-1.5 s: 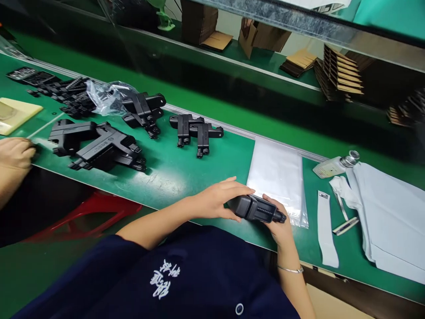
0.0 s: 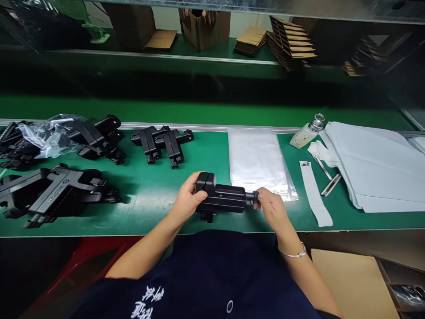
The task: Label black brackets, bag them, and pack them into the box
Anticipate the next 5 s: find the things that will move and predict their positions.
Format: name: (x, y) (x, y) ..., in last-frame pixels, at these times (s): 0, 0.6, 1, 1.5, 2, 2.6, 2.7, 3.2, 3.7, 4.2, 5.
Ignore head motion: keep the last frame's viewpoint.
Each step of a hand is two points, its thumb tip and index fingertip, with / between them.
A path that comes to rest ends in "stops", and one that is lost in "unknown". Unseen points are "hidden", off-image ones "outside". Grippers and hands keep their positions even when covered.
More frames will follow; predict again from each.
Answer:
black bracket with adjustment knobs: (222, 198) (221, 195) (220, 194) (221, 196) (225, 192) (224, 190) (225, 189) (227, 189) (226, 193) (224, 194) (214, 193)
left hand: (207, 190)/(209, 177) (206, 182)/(208, 177) (206, 181)/(208, 176) (209, 180)/(209, 178) (212, 175)/(212, 175) (210, 169)/(210, 171) (213, 167)/(211, 171) (214, 167)/(212, 172) (205, 178)/(209, 166) (205, 179)/(208, 168) (192, 184)/(196, 169)
right hand: (257, 193)/(253, 203) (252, 195)/(248, 187) (252, 193)/(248, 186) (253, 191)/(249, 187) (261, 182)/(254, 186) (259, 189)/(255, 183) (260, 186)/(256, 182) (264, 186)/(260, 183) (265, 203)/(260, 190) (264, 202)/(258, 189) (253, 192)/(250, 187)

